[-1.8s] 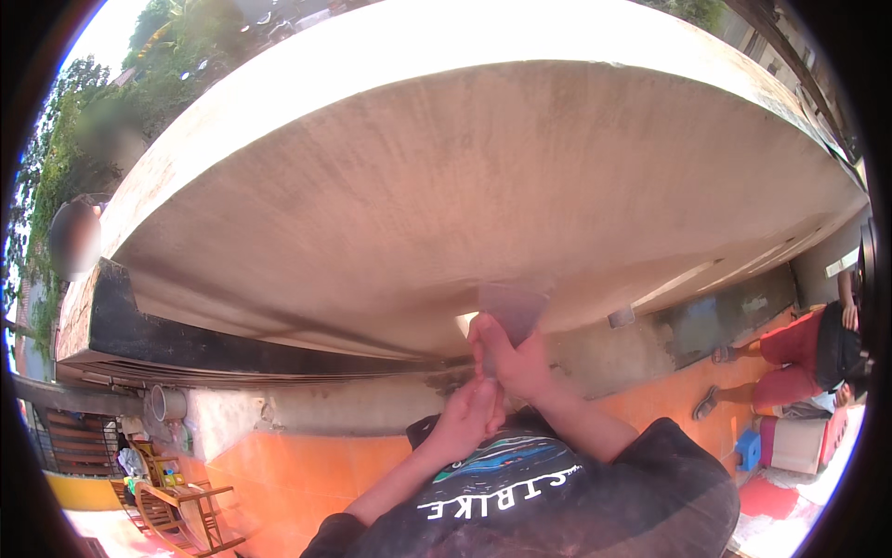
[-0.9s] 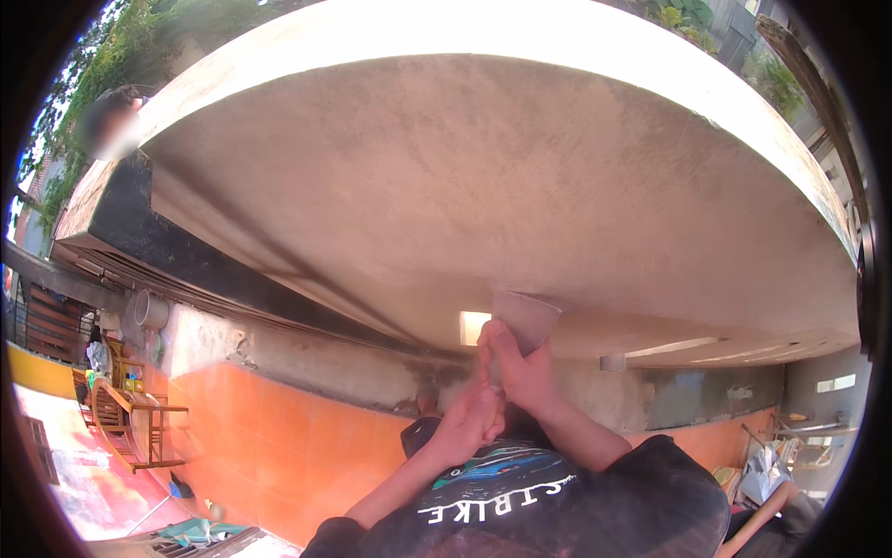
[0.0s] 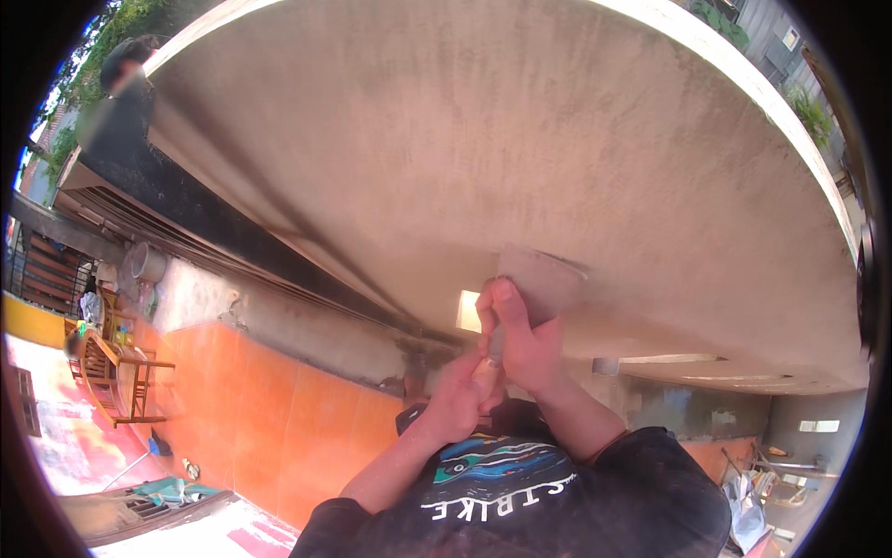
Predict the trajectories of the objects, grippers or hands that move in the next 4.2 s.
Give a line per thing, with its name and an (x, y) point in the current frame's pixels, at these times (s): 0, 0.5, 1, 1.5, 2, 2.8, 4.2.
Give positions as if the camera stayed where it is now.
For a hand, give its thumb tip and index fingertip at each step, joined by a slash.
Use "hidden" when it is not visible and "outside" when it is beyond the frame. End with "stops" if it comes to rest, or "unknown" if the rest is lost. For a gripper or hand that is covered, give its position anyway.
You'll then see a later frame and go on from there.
metal scraper with wooden handle: (535, 294) (534, 302) (547, 303) (538, 304) (539, 308) (538, 343) (539, 315)
left hand: (485, 376)/(502, 376) (488, 369)/(500, 386) (488, 370)/(493, 396) (488, 366)/(490, 394) (491, 367)/(493, 395) (488, 397)/(492, 426) (487, 377)/(498, 410)
right hand: (501, 290)/(486, 309) (503, 295)/(489, 317) (510, 291)/(491, 311) (505, 289)/(488, 313) (508, 293)/(491, 314) (500, 334)/(484, 353) (503, 316)/(488, 337)

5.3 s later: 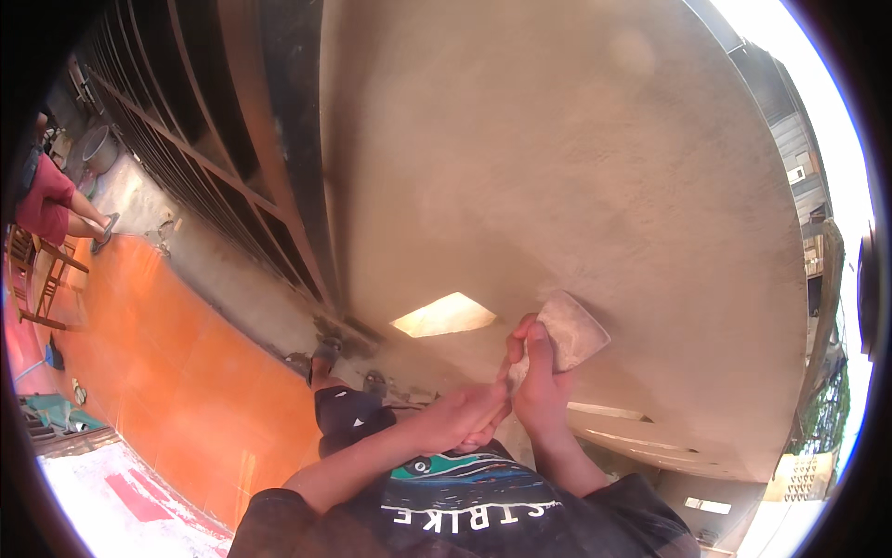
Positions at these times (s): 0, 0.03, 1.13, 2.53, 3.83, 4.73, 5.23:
metal scraper with wooden handle: (564, 336) (563, 329) (568, 314) (571, 328) (555, 315) (558, 334) (562, 322)

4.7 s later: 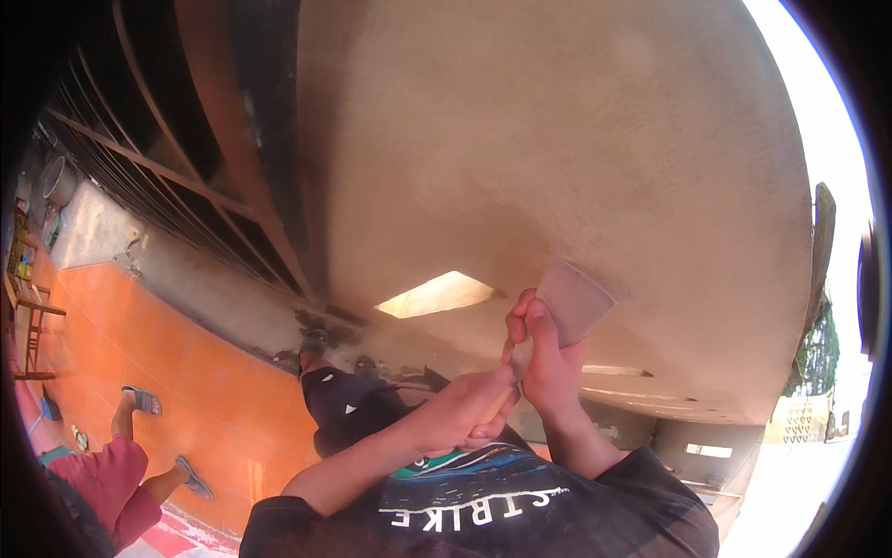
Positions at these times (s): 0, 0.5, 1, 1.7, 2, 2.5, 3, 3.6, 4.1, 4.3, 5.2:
metal scraper with wooden handle: (566, 308) (568, 295) (571, 280) (564, 351) (517, 330) (500, 302) (527, 278) (523, 305) (518, 305) (515, 306) (520, 293)
left hand: (503, 356)/(501, 403) (505, 351)/(507, 396) (510, 349)/(512, 394) (485, 390)/(480, 385) (500, 350)/(502, 351) (494, 315)/(489, 328) (527, 306)/(521, 326) (534, 308)/(545, 320) (519, 307)/(539, 320) stops
right hand: (536, 292)/(518, 298) (537, 284)/(519, 294) (538, 293)/(522, 299) (534, 376)/(498, 390) (485, 383)/(459, 372) (455, 360)/(437, 340) (470, 346)/(447, 344) (474, 352)/(456, 344) (473, 357)/(457, 346) (466, 355)/(449, 348) (465, 353)/(450, 344)

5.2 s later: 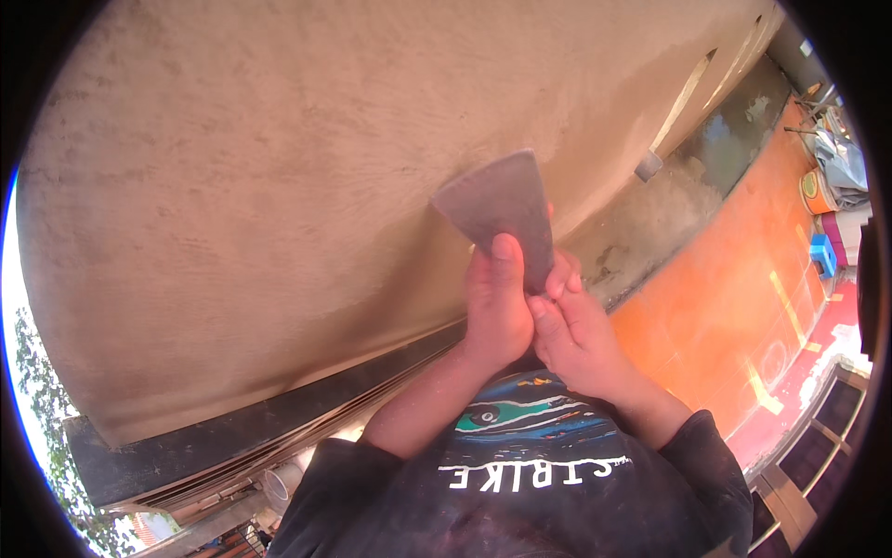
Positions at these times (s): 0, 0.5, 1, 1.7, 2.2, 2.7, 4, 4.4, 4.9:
metal scraper with wooden handle: (503, 216) (521, 206) (525, 200) (507, 209) (497, 222) (503, 230) (506, 222) (509, 233) (506, 230)
left hand: (496, 243)/(545, 209) (515, 230)/(556, 199) (521, 226)/(562, 203) (509, 232)/(548, 208) (489, 243)/(535, 220) (487, 247)/(543, 217) (489, 235)/(547, 218) (496, 249)/(549, 235) (496, 223)/(555, 212)
right hand: (535, 309)/(523, 310) (548, 293)/(539, 308) (548, 293)/(536, 304) (539, 287)/(527, 295) (528, 302)/(522, 309) (526, 308)/(522, 311) (527, 304)/(519, 310) (531, 316)/(521, 321) (564, 345)/(567, 321)

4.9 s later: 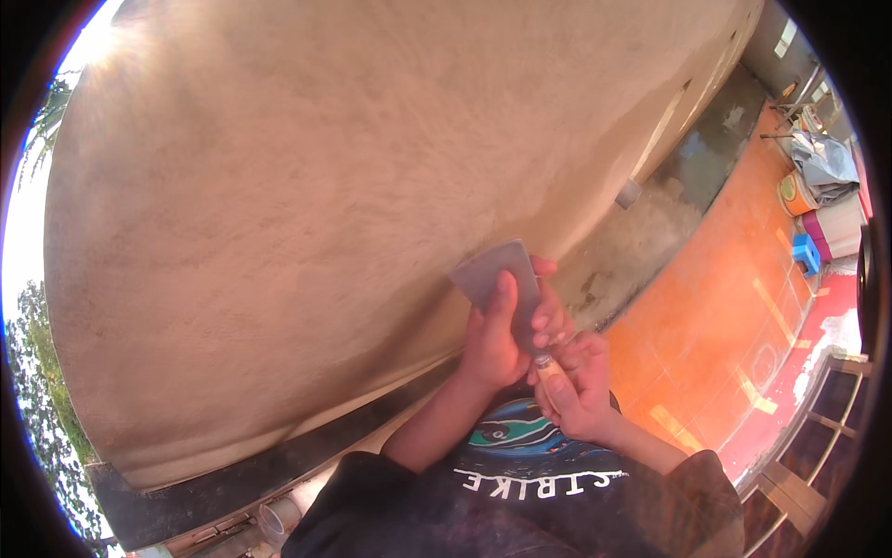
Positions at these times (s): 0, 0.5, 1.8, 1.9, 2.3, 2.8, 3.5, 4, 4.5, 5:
metal scraper with wooden handle: (502, 278) (495, 274) (485, 257) (489, 269) (483, 256) (498, 262) (487, 257) (496, 245) (507, 240) (505, 241)
left hand: (493, 273)/(545, 260) (500, 262)/(540, 275) (496, 250)/(540, 265) (497, 251)/(540, 266) (496, 249)/(544, 261) (508, 243)/(555, 261) (492, 243)/(545, 262) (507, 239)/(557, 259) (514, 238)/(564, 264) (510, 235)/(563, 265)
right hand: (557, 376)/(559, 354) (540, 372)/(546, 364) (534, 367)/(542, 359) (532, 368)/(541, 359) (533, 361)/(546, 350) (545, 356)/(556, 347) (534, 359)/(544, 346) (548, 353)/(558, 344) (549, 358)/(561, 348) (546, 360)/(559, 348)

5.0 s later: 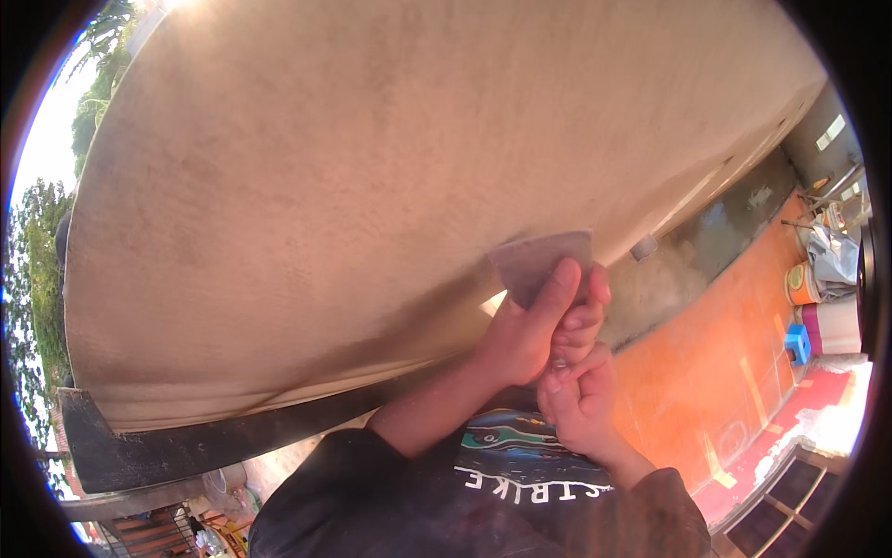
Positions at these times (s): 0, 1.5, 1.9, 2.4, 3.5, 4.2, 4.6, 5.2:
metal scraper with wooden handle: (541, 269) (517, 285) (523, 277) (521, 279) (513, 272) (506, 293) (506, 271) (507, 283)
left hand: (552, 266)/(590, 304) (539, 280)/(573, 314) (539, 277)/(573, 310) (537, 278)/(571, 313) (534, 278)/(562, 312) (529, 276)/(559, 304) (528, 272)/(564, 304) (524, 281)/(564, 314)
right hand: (548, 386)/(562, 378) (529, 385)/(545, 379) (530, 392)/(546, 385) (530, 392)/(546, 386) (524, 384)/(540, 381) (522, 378)/(539, 376) (529, 378)/(545, 375) (529, 388)/(546, 386)

